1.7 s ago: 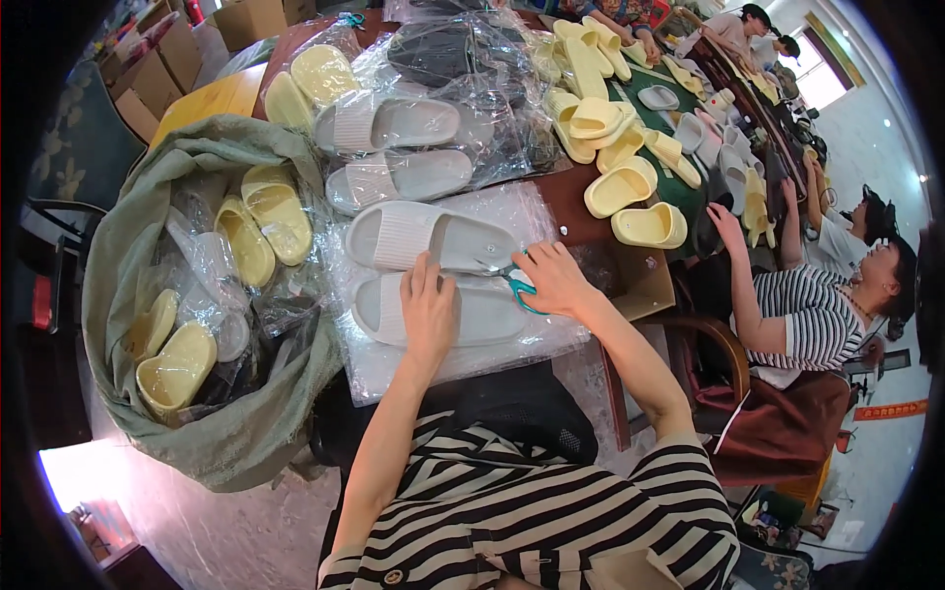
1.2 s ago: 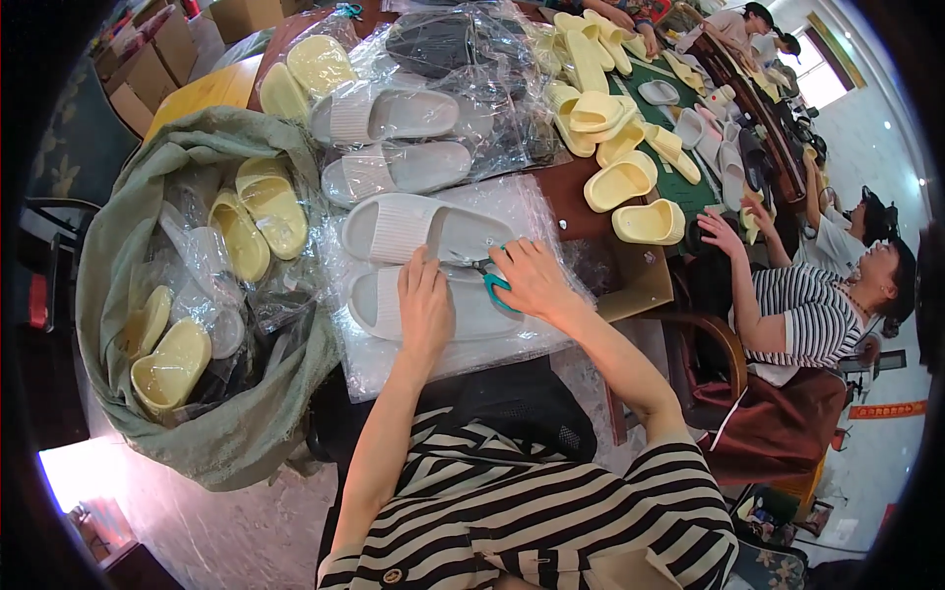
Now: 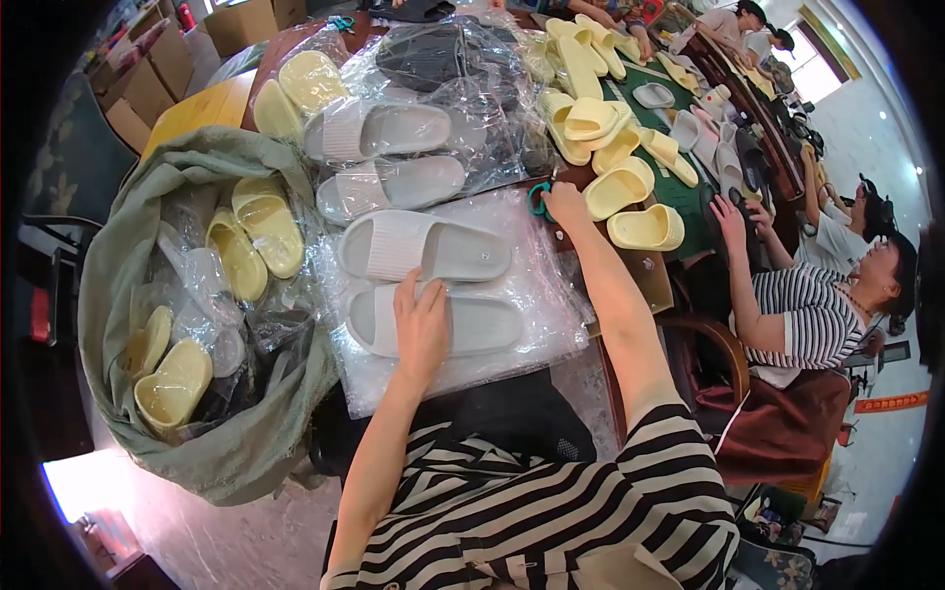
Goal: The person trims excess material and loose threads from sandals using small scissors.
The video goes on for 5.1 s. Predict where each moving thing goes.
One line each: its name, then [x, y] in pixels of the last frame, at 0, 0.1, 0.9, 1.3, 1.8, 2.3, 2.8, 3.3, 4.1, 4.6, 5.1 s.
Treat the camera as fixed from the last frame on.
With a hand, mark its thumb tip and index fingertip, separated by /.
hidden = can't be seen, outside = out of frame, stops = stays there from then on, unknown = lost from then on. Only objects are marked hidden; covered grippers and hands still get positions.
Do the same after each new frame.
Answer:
light gray sandal: [425, 248] [425, 248] [425, 248] [425, 248] [425, 248] [425, 248] [425, 248] [430, 249] [426, 249] [402, 249] [475, 310]
light gray sandal: [436, 323] [436, 323] [436, 323] [436, 323] [436, 323] [436, 323] [436, 323] [434, 323] [437, 329] [541, 350] [559, 376]
left hand: [440, 307]/[441, 287] [442, 306]/[442, 288] [441, 304]/[443, 286] [441, 305]/[440, 287] [438, 310]/[445, 290] [543, 349]/[562, 335] [392, 274]/[392, 251] [359, 276]/[354, 247] [346, 253]/[344, 232] [322, 227]/[328, 209] [378, 253]/[397, 241]
right hand: [542, 193]/[556, 194] [540, 192]/[553, 191] [486, 249]/[490, 246] [526, 234]/[526, 231] [560, 230]/[565, 231] [542, 333]/[525, 330] [632, 279]/[639, 272] [413, 316]/[409, 315] [426, 322]/[436, 321] [549, 319]/[561, 323] [510, 338]/[520, 335]

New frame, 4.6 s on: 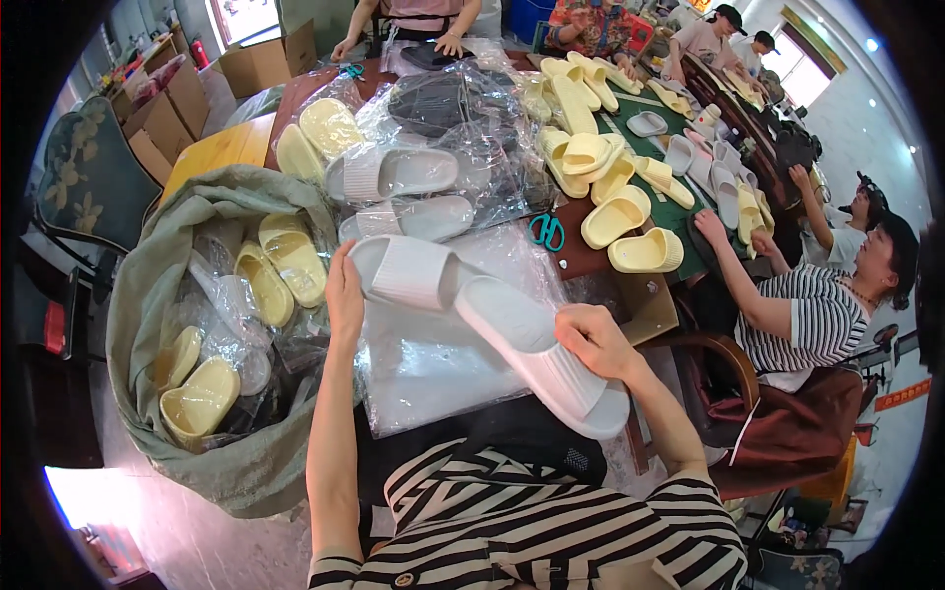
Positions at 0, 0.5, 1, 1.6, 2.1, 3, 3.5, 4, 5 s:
light gray sandal: [421, 276] [473, 323] [467, 316] [659, 186] [645, 187] stops
light gray sandal: [543, 354] [549, 374] [529, 360] [651, 207] [638, 203] stops
pale yellow sandal: [292, 260] [292, 260] [292, 260] [292, 260] [292, 260] [297, 242] [335, 268] [408, 364] [434, 365]
pale yellow sandal: [263, 285] [263, 285] [263, 285] [263, 285] [263, 285] [261, 261] [304, 237] [395, 308] [431, 310]
clear plastic bag: [279, 276] [279, 276] [279, 276] [279, 276] [279, 276] [273, 256] [340, 228] [428, 327] [446, 333]
left hand: [348, 259]/[352, 243] [398, 281]/[416, 272] [384, 277]/[398, 269] [443, 367]/[442, 344] [450, 385]/[440, 354] [197, 230]/[209, 221] [246, 172]/[252, 124] [538, 333]/[536, 258] [351, 283]/[348, 286]
right hand: [553, 333]/[564, 337] [519, 352]/[528, 350] [561, 370]/[539, 323] [659, 221]/[667, 220] [555, 251]/[561, 227] [451, 353]/[429, 328] [476, 283]/[455, 236] [538, 289]/[520, 267] [485, 319]/[484, 307]

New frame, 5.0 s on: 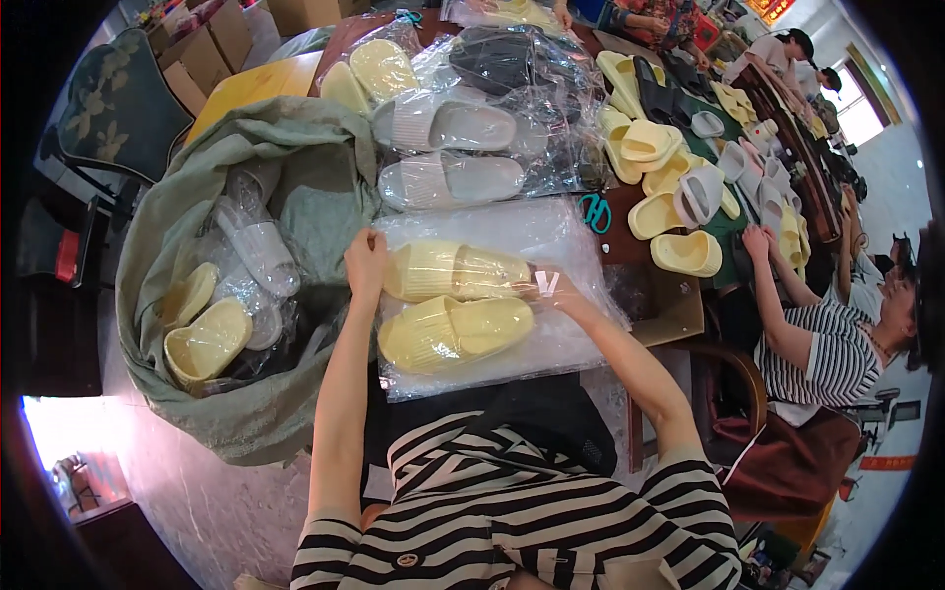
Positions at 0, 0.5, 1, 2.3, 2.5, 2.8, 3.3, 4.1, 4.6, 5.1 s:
teal-handled scissors: [596, 211] [596, 211] [596, 211] [596, 211] [596, 211] [596, 211] [596, 211] [611, 213] [553, 291] [588, 247]
pale yellow sandal: [455, 330] [454, 332] [462, 334] [512, 293] [484, 314] stops
pale yellow sandal: [459, 273] [467, 268] [464, 271] [522, 195] [490, 246] stops
clear plastic bag: [472, 299] [478, 301] [482, 304] [496, 324] [493, 297] stops
left hand: [379, 235]/[375, 237] [379, 255]/[373, 236] [391, 277]/[382, 248] [419, 309]/[414, 276] [419, 320]/[417, 284] [420, 322]/[417, 283] [405, 311]/[404, 280] [520, 329]/[511, 299] stops
right hand: [515, 290]/[515, 278] [520, 296]/[524, 249] [512, 313]/[510, 272] [589, 270]/[593, 243] [546, 292]/[544, 268] [572, 352]/[574, 324] [590, 311]/[590, 307] [607, 219]/[613, 207] [564, 308]/[559, 274] [585, 258]/[594, 233]

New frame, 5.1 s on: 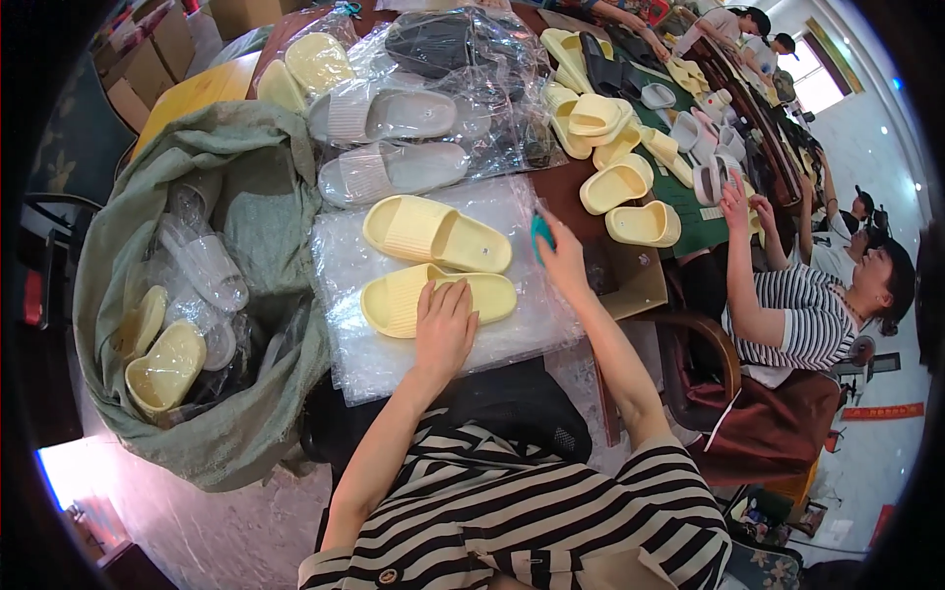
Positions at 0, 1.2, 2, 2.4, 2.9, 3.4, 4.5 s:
teal-handled scissors: [540, 229] [541, 199] stops
left hand: [474, 315]/[468, 288] [469, 320]/[464, 298] [471, 319]/[465, 295] [470, 322]/[465, 295] [523, 348]/[523, 306] [527, 343]/[540, 298] [375, 314]/[357, 288]
right hand: [538, 240]/[545, 215] [486, 250]/[488, 248] [507, 241]/[509, 236] [561, 223]/[565, 224] [546, 253]/[544, 245] [601, 273]/[591, 272] [433, 235]/[426, 236]

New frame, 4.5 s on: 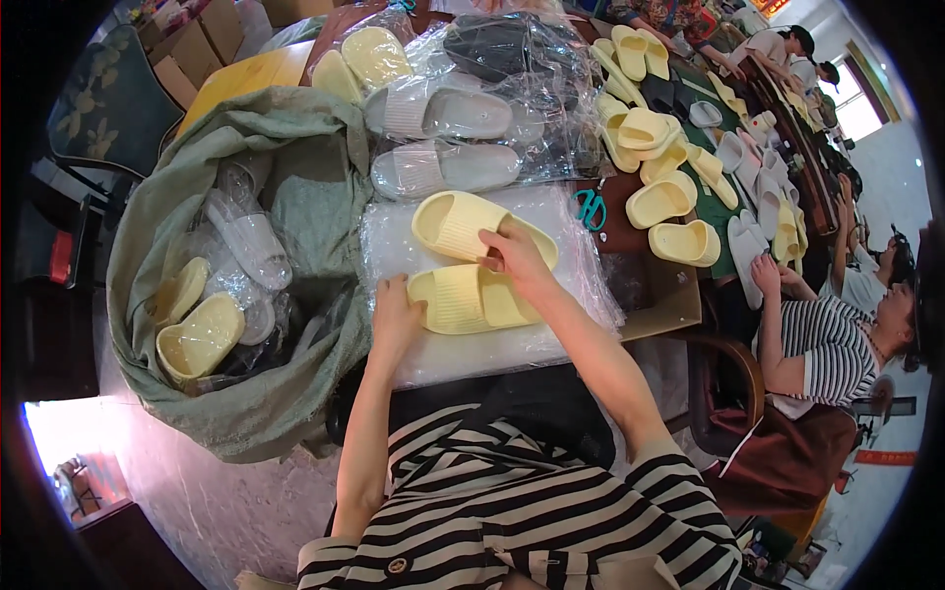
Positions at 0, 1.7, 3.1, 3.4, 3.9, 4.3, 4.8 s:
pale yellow sandal: [472, 299] [488, 291] [696, 175] stops
pale yellow sandal: [481, 232] [559, 308] [706, 165] stops
light gray sandal: [439, 112] [439, 112] [439, 112] [439, 112] [423, 90] [450, 146] [460, 233]
light gray sandal: [446, 168] [446, 168] [446, 168] [446, 168] [440, 127] [470, 196] [464, 294]
clear plastic bag: [453, 140] [453, 140] [453, 140] [453, 140] [438, 107] [461, 165] [475, 266]
left hand: [420, 302]/[404, 275] [392, 238]/[412, 233] [457, 331]/[443, 293] [455, 332]/[441, 293] [449, 319]/[432, 283] [355, 258]/[400, 242] [395, 291]/[378, 265]
right hand: [486, 232]/[479, 232] [594, 321]/[581, 268] [507, 281]/[500, 253] [547, 175]/[560, 152] [491, 45]/[484, 48] [570, 45]/[561, 40] [605, 271]/[580, 272]

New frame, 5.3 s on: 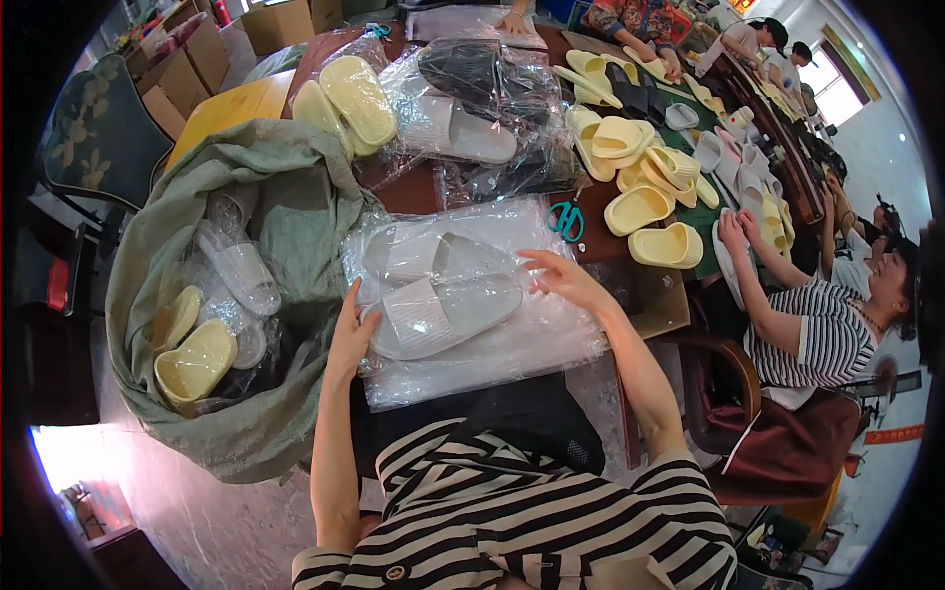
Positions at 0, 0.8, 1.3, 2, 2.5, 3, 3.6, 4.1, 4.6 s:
light gray sandal: [437, 255] [435, 261] [438, 259] [489, 258] [663, 180] [465, 250] stops
light gray sandal: [446, 311] [442, 320] [451, 317] [501, 313] [660, 245] [465, 307] stops
left hand: [376, 317]/[358, 283] [374, 320]/[361, 289] [370, 328]/[358, 294] [401, 303]/[385, 273] [402, 305]/[389, 274] [382, 288]/[375, 266] [461, 299]/[439, 255] stops
right hand: [532, 289]/[516, 251] [514, 283]/[514, 261] [510, 275]/[510, 244] [557, 274]/[546, 262] [711, 268]/[697, 254] [526, 287]/[521, 273] [515, 266]/[515, 262] [523, 262]/[525, 260] [585, 245]/[586, 246]

